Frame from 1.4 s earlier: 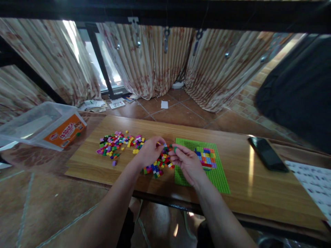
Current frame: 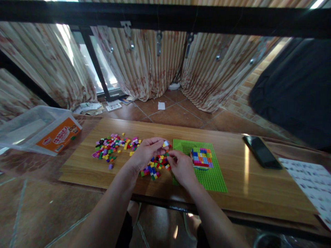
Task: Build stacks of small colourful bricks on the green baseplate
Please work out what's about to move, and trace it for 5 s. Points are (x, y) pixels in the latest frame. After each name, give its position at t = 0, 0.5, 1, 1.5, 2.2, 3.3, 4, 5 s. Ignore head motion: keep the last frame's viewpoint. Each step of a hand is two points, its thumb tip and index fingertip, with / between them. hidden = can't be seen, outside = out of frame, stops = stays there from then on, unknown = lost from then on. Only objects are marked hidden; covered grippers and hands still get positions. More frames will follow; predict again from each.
light blue brick: (166, 143) (173, 149) (173, 150) (177, 148) (179, 149) (221, 146) (213, 156) (210, 158)
left hand: (167, 143)/(168, 145) (173, 147)/(174, 151) (170, 149)/(167, 151) (154, 154)/(158, 156) (160, 151)/(159, 151) (166, 146)/(168, 147) (182, 150)/(184, 151) (183, 151)/(186, 152)
right hand: (169, 157)/(166, 156) (171, 153)/(170, 148) (171, 153)/(170, 149) (175, 150)/(176, 146) (176, 151)/(177, 146) (223, 147)/(219, 145) (215, 156)/(211, 156) (212, 156)/(213, 157)

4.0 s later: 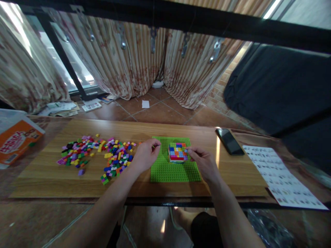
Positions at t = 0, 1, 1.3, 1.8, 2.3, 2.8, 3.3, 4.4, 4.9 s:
dark blue brick: hidden hidden hidden hidden (191, 151) (186, 153) (184, 153) hidden (183, 155)
left hand: (159, 147)/(161, 148) (159, 148)/(162, 149) (164, 149)/(165, 149) (178, 151)/(175, 155) (172, 146)/(171, 151) (174, 153)/(172, 155) (174, 153)/(172, 155) (131, 139)/(134, 139) (137, 149)/(142, 146)
right hand: (188, 150)/(186, 150) (185, 151)/(187, 151) (192, 147)/(193, 149) (176, 156)/(177, 152) (193, 154)/(192, 152) (187, 155)/(188, 154) (185, 153)/(189, 153) (167, 155)/(167, 160) (152, 158)/(145, 150)

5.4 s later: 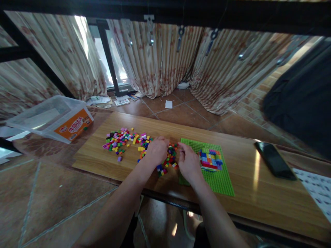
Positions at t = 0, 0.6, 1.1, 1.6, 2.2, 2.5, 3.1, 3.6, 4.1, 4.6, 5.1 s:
small green brick: hidden hidden hidden (172, 145) (176, 148) (184, 148) (183, 148) (182, 147) (194, 144) (207, 150) hidden
left hand: (165, 147)/(167, 149) (164, 149)/(167, 147) (165, 147)/(170, 146) (169, 148)/(174, 143) (178, 153)/(179, 148) (174, 153)/(176, 148) (161, 149)/(167, 151) (179, 149)/(183, 146) (194, 148)/(196, 144) (207, 153)/(210, 151) (214, 156)/(209, 156)
right hand: (181, 153)/(177, 144) (178, 155)/(174, 151) (174, 153)/(172, 152) (175, 148)/(173, 146) (177, 149)/(175, 151) (182, 146)/(182, 148) (184, 148)/(184, 145) (184, 148)/(182, 145) (183, 151)/(182, 153) (186, 176)/(186, 182) (239, 152)/(235, 155)

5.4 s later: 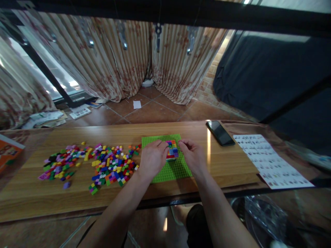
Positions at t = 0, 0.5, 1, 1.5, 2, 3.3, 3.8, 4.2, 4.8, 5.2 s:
left hand: (168, 148)/(168, 149) (169, 148)/(169, 149) (168, 146)/(168, 147) (168, 146)/(169, 148) (161, 145)/(165, 145) (91, 157)/(98, 155) (104, 153)/(108, 150) (103, 154)/(109, 151) (97, 164)/(100, 167) (100, 160)/(103, 161)
right hand: (179, 142)/(177, 143) (172, 143)/(173, 144) (172, 142)/(173, 143) (171, 142)/(172, 143) (171, 142)/(172, 141) (174, 135)/(172, 134) (166, 135)/(164, 136) (169, 135)/(167, 136) (165, 135)/(163, 137) (166, 134)/(164, 137)

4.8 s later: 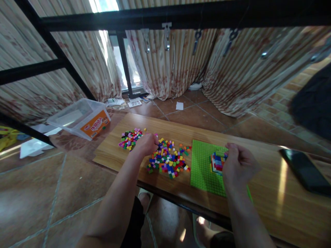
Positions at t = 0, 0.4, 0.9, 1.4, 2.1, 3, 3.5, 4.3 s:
purple brick: hidden hidden (179, 143) (211, 154) (226, 157) hidden hidden hidden
left hand: (155, 147)/(156, 151) (157, 145)/(158, 147) (177, 145)/(178, 144) (207, 155)/(212, 155) (223, 157)/(226, 157) (222, 153)/(220, 153) (221, 152)/(218, 153) (171, 124)/(168, 127)
right hand: (234, 146)/(227, 146) (236, 145)/(228, 147) (226, 147)/(220, 148) (260, 151)/(254, 149) (238, 152)/(233, 151) (226, 153)/(226, 150) (230, 153)/(228, 151) (191, 163)/(187, 165)

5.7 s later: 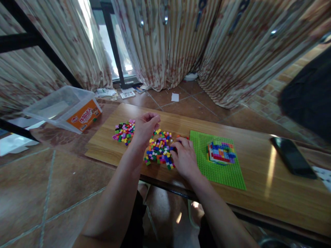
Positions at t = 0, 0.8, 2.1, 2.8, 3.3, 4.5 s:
blue brick: hidden (193, 139) (235, 147) (225, 146) stops
left hand: (162, 116)/(159, 119) (190, 137)/(190, 136) (211, 137)/(211, 137) (214, 147)/(214, 144) (212, 145)/(213, 144) (176, 124)/(178, 124)
right hand: (173, 150)/(170, 147) (195, 142)/(194, 138) (240, 148)/(235, 147) (228, 147)/(228, 146) (228, 147)/(230, 146) (181, 148)/(178, 147)

